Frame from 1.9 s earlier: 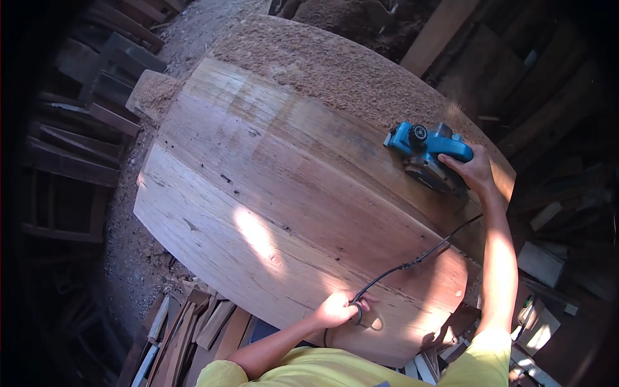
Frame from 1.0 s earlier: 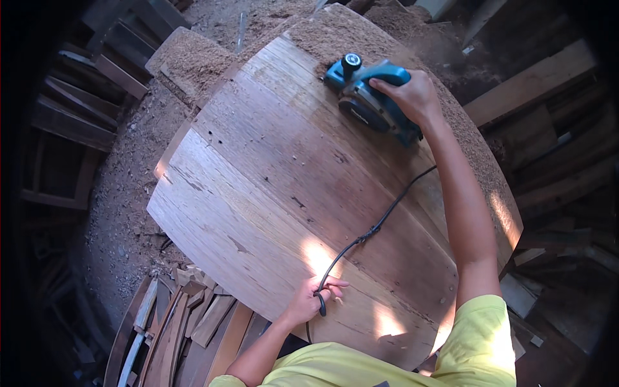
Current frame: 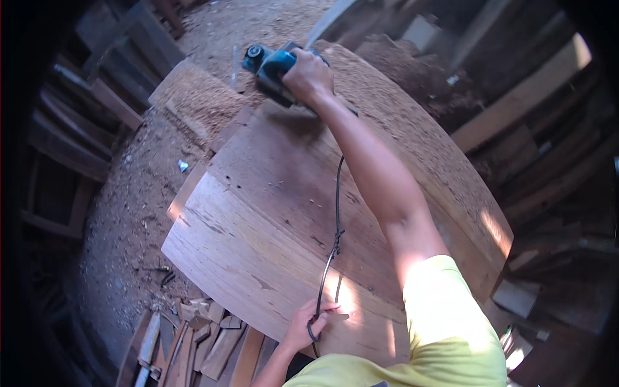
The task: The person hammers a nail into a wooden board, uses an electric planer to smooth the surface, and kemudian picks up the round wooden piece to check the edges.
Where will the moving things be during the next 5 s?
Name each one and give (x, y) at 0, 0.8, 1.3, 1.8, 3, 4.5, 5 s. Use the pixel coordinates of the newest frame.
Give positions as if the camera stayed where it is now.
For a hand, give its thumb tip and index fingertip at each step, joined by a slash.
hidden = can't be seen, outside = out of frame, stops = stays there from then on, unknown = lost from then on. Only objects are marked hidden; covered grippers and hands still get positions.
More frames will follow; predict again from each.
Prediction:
blue electric planer: (279, 75) (502, 274) (502, 258) (486, 230) (366, 110) (498, 258) (507, 258)
black power cord: (337, 244) (481, 339) (481, 322) (465, 310) (371, 234) (463, 332) (489, 323)
left hand: (324, 315)/(333, 304) (443, 362)/(455, 361) (450, 352)/(456, 350) (433, 343)/(438, 343) (334, 295)/(352, 293) (434, 354)/(431, 356) (462, 352)/(462, 351)
right hand: (284, 73)/(292, 61) (510, 281)/(513, 274) (511, 265)/(512, 260) (497, 235)/(498, 227) (379, 99)/(380, 92) (507, 262)/(510, 257) (517, 264)/(518, 258)

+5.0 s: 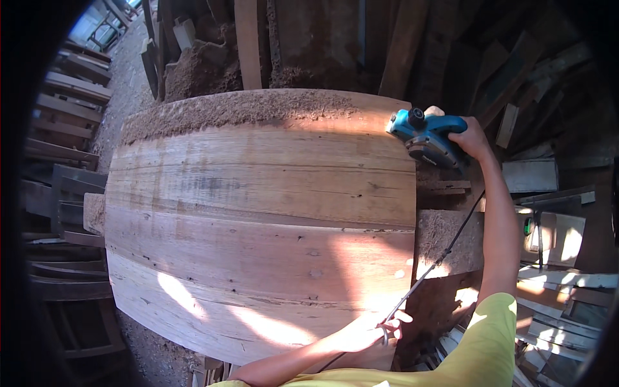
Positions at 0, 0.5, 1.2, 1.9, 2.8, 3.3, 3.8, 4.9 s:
blue electric planer: (427, 137) (402, 118) (293, 109) (186, 119) (120, 137) (154, 124) (427, 134) (379, 105)
black power cord: (442, 256) (442, 236) (377, 228) (229, 213) (188, 208) (185, 231) (412, 262) (425, 216)
left hand: (395, 326)/(409, 319) (400, 314)/(409, 314) (294, 337)/(323, 334) (158, 297)/(172, 305) (154, 281)/(168, 280) (137, 293)/(155, 280) (299, 302)/(314, 290) (343, 310)/(354, 293)
right hand: (451, 134)/(448, 125) (427, 111)/(422, 105) (307, 94)/(305, 89) (185, 106)/(186, 100) (111, 126)/(115, 118) (153, 112)/(158, 102) (446, 130)/(445, 123) (403, 96)/(402, 92)

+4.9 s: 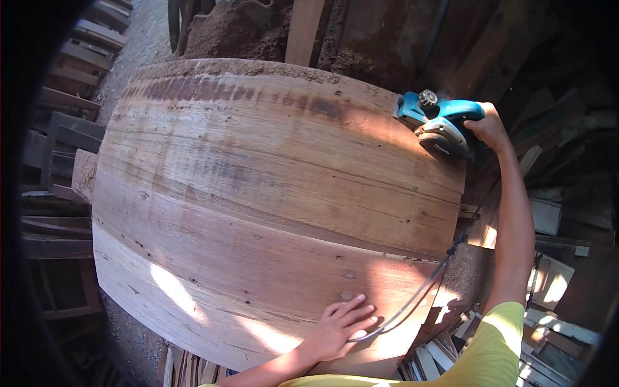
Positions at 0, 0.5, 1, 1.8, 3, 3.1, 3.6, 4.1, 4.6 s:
blue electric planer: (437, 124) (351, 84) (250, 65) (131, 76) (489, 362) (487, 369) (483, 347) (487, 261) (498, 261)
wide wooden plank panel: (271, 208) (271, 208) (271, 208) (271, 208) (271, 208) (271, 208) (271, 208) (260, 249) (258, 254)
black power cord: (453, 248) (398, 213) (354, 191) (298, 166) hidden hidden (452, 289) stops
left hand: (363, 333)/(376, 317) (263, 308)/(276, 293) (180, 296)/(197, 284) (154, 289)/(162, 267) (341, 379)/(340, 361) (341, 365)/(341, 345) (318, 347)/(306, 329) (317, 362)/(311, 353) (332, 361)/(334, 349)
right hand: (465, 123)/(464, 119) (359, 72)/(360, 68) (234, 49)/(238, 44) (124, 69)/(130, 63) outside outside (495, 375)/(498, 374) (498, 278)/(502, 272) (493, 280)/(509, 265)

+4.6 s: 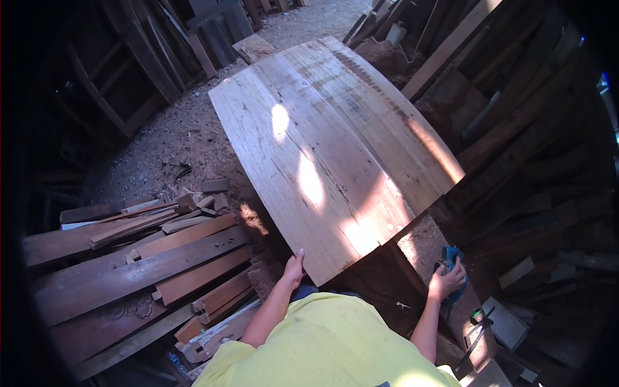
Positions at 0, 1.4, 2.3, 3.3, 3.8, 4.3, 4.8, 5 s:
wide wooden plank panel: (329, 145) (287, 155) (291, 128) (370, 133) (303, 111) (251, 130) (214, 124) (220, 121)
left hand: (300, 249)/(303, 252) (175, 232)/(174, 251) (157, 220)/(172, 180) (292, 323)/(243, 220) (346, 292)/(312, 284) (253, 280)/(232, 274) (164, 237)/(154, 231) (155, 228)/(148, 222)
right hand: (441, 267)/(457, 257) (385, 254)/(376, 251) (377, 262)/(372, 267) (385, 266)/(379, 245) (361, 287)/(361, 250) (274, 225)/(297, 160) (212, 126)/(218, 98) (229, 105)/(234, 72)

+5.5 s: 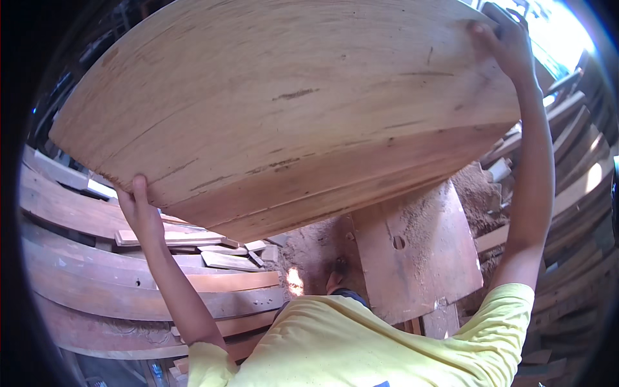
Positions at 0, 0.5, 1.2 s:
wide wooden plank panel: (295, 121) (320, 115) (356, 91)
left hand: (134, 178)/(123, 167) (273, 240)/(293, 234) (268, 218)/(289, 218)
right hand: (471, 26)/(485, 11) (443, 28)/(469, 8) (477, 9)/(525, 22)

